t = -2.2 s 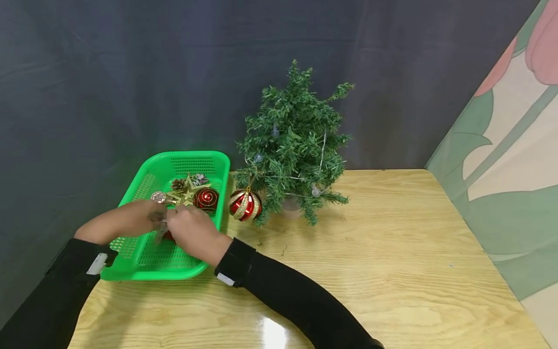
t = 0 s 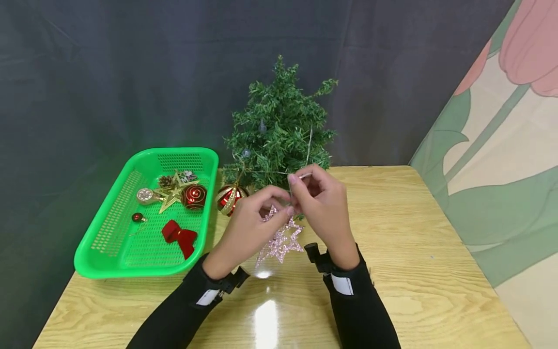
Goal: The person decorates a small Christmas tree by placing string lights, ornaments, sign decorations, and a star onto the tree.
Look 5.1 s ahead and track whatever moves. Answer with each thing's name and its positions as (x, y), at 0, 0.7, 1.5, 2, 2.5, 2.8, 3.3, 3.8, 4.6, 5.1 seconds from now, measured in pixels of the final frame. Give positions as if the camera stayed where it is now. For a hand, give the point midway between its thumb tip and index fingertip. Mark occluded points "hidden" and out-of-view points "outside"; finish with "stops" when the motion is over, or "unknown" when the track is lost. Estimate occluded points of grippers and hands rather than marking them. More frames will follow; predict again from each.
pink glitter snowflake ornament: (280, 238) hidden hidden hidden (248, 200) stops
left hand: (298, 207) (296, 185) (292, 172) (293, 178) (276, 242) (264, 230) (276, 221) (272, 207) (256, 192) (263, 226)
right hand: (295, 182) (311, 177) (317, 171) (311, 178) (358, 164) (329, 182) (326, 183) (324, 182) (322, 203) (322, 242)

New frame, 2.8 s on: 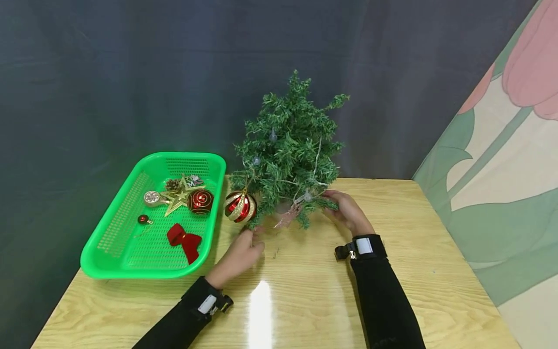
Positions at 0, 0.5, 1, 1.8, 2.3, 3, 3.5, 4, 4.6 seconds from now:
red bauble with gold swirls: (201, 202) (201, 202) (201, 202) (201, 202) (201, 202) (201, 202) (204, 205) (195, 213) (225, 240)
left hand: (269, 237) (281, 229) (277, 214) (262, 199) (268, 232) (206, 189) (215, 200) (205, 207) (232, 233)
right hand: (333, 191) (331, 193) (329, 191) (327, 212) (326, 252) (220, 219) (216, 204) (212, 208) (262, 221)

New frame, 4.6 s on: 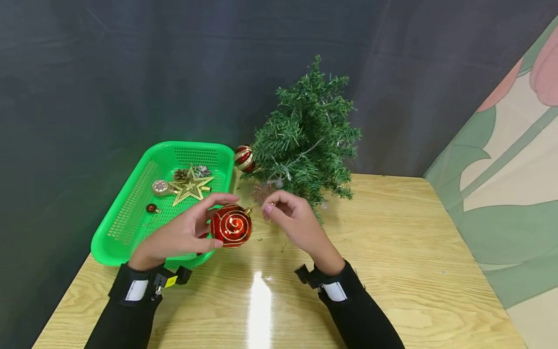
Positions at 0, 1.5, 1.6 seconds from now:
red bauble with gold swirls: (231, 226) (265, 227) (270, 231)
left hand: (238, 220) (286, 212) (287, 203)
right hand: (269, 209) (276, 199) (283, 192)

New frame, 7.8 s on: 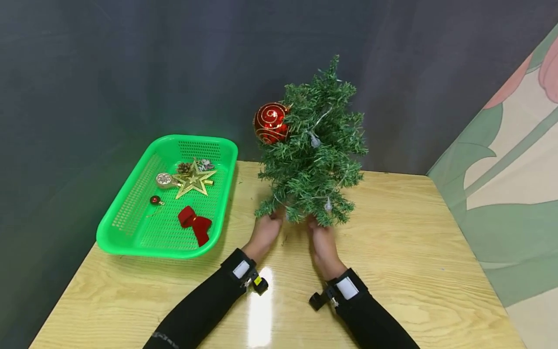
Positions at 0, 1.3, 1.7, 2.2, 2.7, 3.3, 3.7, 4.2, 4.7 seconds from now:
small pine cone ornament: hidden hidden hidden (194, 170) (221, 216) (281, 233) (299, 217) (294, 202) (297, 201)
left hand: (288, 217) (197, 164) (196, 169) (207, 171) (236, 208) (288, 223) (303, 210) (296, 188) (300, 192)
right hand: (314, 216) (209, 183) (205, 181) (203, 171) (242, 211) (296, 217) (309, 198) (309, 183) (314, 182)

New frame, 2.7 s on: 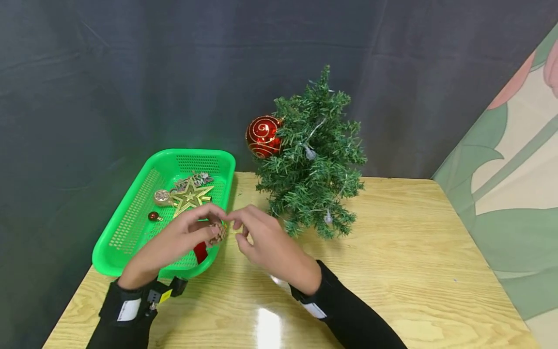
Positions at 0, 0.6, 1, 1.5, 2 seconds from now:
small pine cone ornament: (214, 234) (277, 250) (296, 232) (291, 215) (295, 213)
left hand: (232, 224) (285, 238) (300, 224) (293, 201) (297, 204)
right hand: (238, 227) (293, 233) (306, 212) (305, 195) (311, 194)

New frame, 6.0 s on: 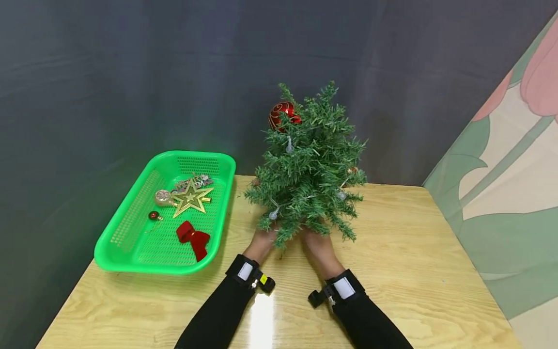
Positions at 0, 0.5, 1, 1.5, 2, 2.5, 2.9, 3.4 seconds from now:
rose gold drop ornament: (164, 198) (164, 198) (164, 198) (170, 198) (176, 198) (183, 204) (212, 227) (257, 256)

